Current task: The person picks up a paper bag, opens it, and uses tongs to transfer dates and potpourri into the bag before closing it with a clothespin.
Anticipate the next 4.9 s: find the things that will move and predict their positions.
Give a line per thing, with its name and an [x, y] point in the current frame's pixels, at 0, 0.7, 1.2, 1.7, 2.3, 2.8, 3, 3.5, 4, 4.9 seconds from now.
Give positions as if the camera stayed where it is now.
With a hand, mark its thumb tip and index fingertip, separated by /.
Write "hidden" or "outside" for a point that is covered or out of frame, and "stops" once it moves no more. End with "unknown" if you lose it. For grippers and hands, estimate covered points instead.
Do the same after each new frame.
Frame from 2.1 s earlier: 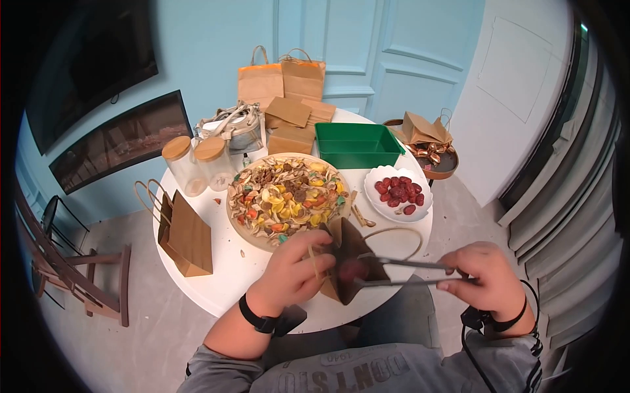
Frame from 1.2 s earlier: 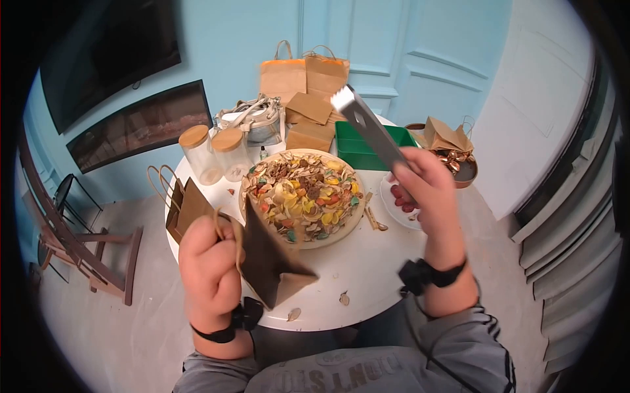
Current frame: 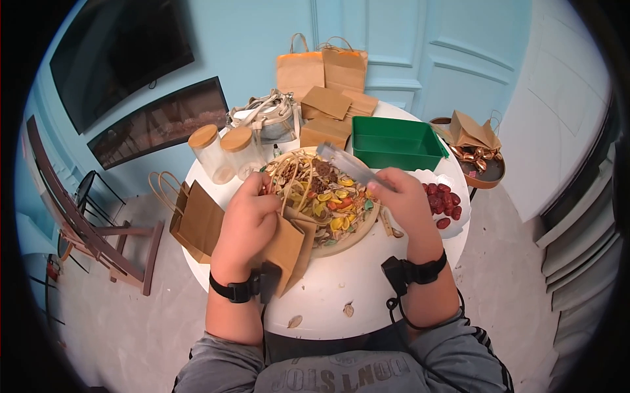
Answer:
metal tongs: [354, 169] [347, 192] [349, 196] [351, 172] [348, 202] [355, 194] [356, 199] [363, 161] [346, 191] [355, 162]
brown dried lotus pod: [319, 185] [319, 185] [319, 185] [319, 185] [325, 193] [327, 189] [331, 193] [324, 131] [298, 171] hidden
right hand: [371, 183]/[374, 182] [361, 207]/[374, 202] [364, 208]/[377, 203] [368, 186]/[373, 183] [360, 211]/[373, 210] [371, 201]/[380, 202] [371, 211]/[384, 208] [381, 186]/[386, 186] [375, 207]/[375, 204] [379, 195]/[373, 184]

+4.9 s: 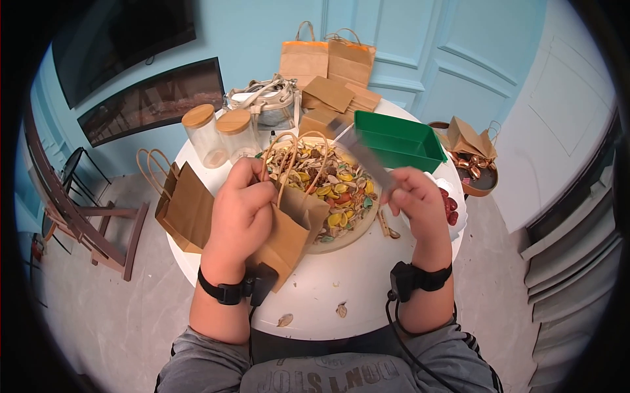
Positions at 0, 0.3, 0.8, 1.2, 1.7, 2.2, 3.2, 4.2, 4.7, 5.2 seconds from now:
metal tongs: [365, 157] [402, 141] [371, 174] [366, 172] [379, 144] [336, 200] [346, 187] [358, 165] [348, 179] [361, 163]
pale yellow potpourri piece: [350, 158] [350, 158] [350, 158] [349, 159] [352, 102] [286, 183] hidden hidden hidden hidden
right hand: [389, 193]/[382, 182] [408, 162]/[401, 157] [379, 190]/[384, 180] [379, 187]/[383, 180] [392, 175]/[393, 158] [367, 218]/[359, 199] [360, 201]/[361, 188] [373, 182]/[376, 171] [371, 203]/[368, 181] [386, 189]/[382, 168]

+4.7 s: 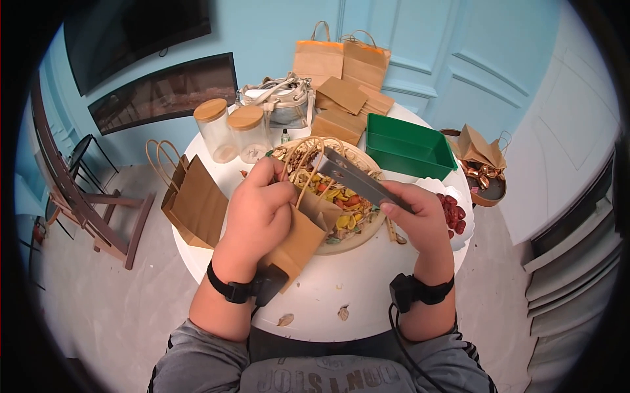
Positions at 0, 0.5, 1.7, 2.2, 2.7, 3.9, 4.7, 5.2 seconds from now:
metal tongs: [359, 182] [373, 166] [359, 199] [361, 193] [366, 181] [379, 153] [340, 200] [375, 182]
round yellow potpourri piece: hidden hidden hidden hidden [340, 178] [353, 143] hidden hidden
right hand: [381, 207]/[379, 185] [397, 193]/[393, 172] [374, 209]/[375, 204] [375, 206]/[380, 202] [378, 195]/[383, 192] [392, 187]/[392, 175] [362, 216]/[361, 208] [388, 205]/[393, 189]

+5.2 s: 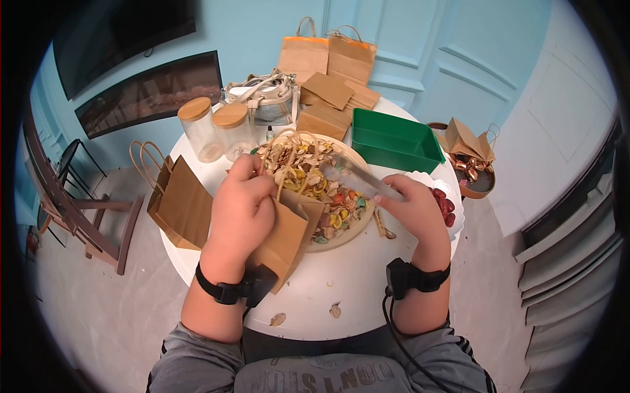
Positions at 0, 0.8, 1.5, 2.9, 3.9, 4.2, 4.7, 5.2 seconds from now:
metal tongs: [361, 177] [354, 184] [342, 195] [349, 163] [376, 145] [355, 181] [341, 193] [339, 191]
right hand: [376, 200]/[381, 184] [371, 201]/[375, 188] [361, 210]/[364, 194] [367, 184]/[367, 178] [392, 181]/[391, 165] [367, 193]/[373, 189] [356, 210]/[360, 196] [359, 202]/[363, 196]

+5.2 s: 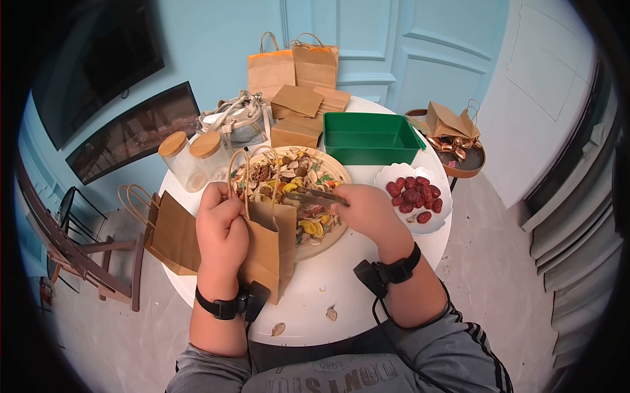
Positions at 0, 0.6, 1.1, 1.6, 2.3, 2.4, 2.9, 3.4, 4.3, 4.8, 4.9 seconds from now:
metal tongs: [315, 198] [311, 192] [311, 202] [313, 176] [331, 183] [324, 186] [315, 195] [313, 194] [320, 169] [301, 205] [302, 202]
yellow potpourri petal: hidden hidden hidden hidden hidden hidden hidden [293, 189] [290, 143] hidden hidden
left hand: [234, 214]/[241, 213] [218, 212]/[225, 210] [220, 212]/[226, 210] [224, 213]/[229, 212] [222, 212]/[229, 210] [222, 212]/[229, 210] [223, 214]/[229, 211] [223, 212]/[231, 211] [238, 216]/[247, 216] stops
right hand: [335, 206]/[339, 199] [330, 205]/[333, 191] [330, 211]/[338, 205] [329, 193]/[338, 188] [345, 194]/[356, 191] [338, 197]/[347, 194] [331, 205]/[335, 191] [333, 205]/[340, 199] [343, 192]/[345, 183] [326, 222]/[329, 209] [326, 218]/[328, 204]

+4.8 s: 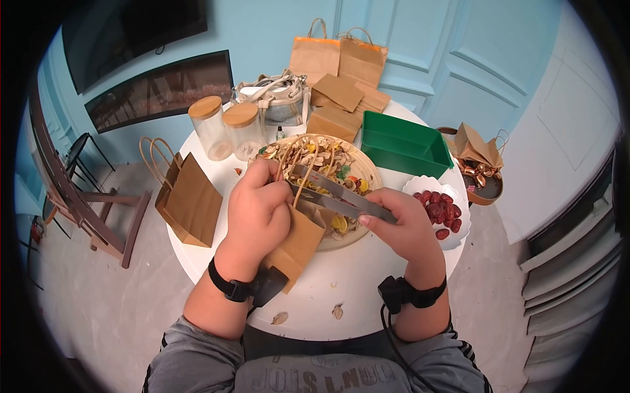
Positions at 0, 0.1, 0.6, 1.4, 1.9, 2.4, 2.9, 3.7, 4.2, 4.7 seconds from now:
small brown paper bag with handles: [297, 239] [297, 237] [287, 226] [288, 227] [291, 231] [294, 232] [301, 236] [301, 238] [300, 237] hidden
metal tongs: [339, 196] [341, 194] [362, 173] [340, 197] [340, 191] [346, 183] [346, 176] [340, 215] [339, 192] [360, 177]
yellow potpourri petal: hidden hidden hidden hidden [321, 178] [322, 166] [322, 157] [316, 166] [311, 172] [330, 153]
left hand: [276, 199]/[286, 200] [275, 197]/[285, 199] [247, 186]/[253, 184] [250, 185]/[256, 184] [256, 189]/[264, 188] [259, 190]/[268, 192] [273, 196]/[282, 199] stops
right hand: [362, 220]/[366, 207] [362, 215]/[366, 201] [371, 186]/[379, 185] [351, 213]/[358, 201] [356, 204]/[364, 204] [359, 197]/[365, 200] [362, 194]/[365, 186] [343, 229]/[344, 213] [363, 210]/[365, 194] [380, 200]/[381, 185]

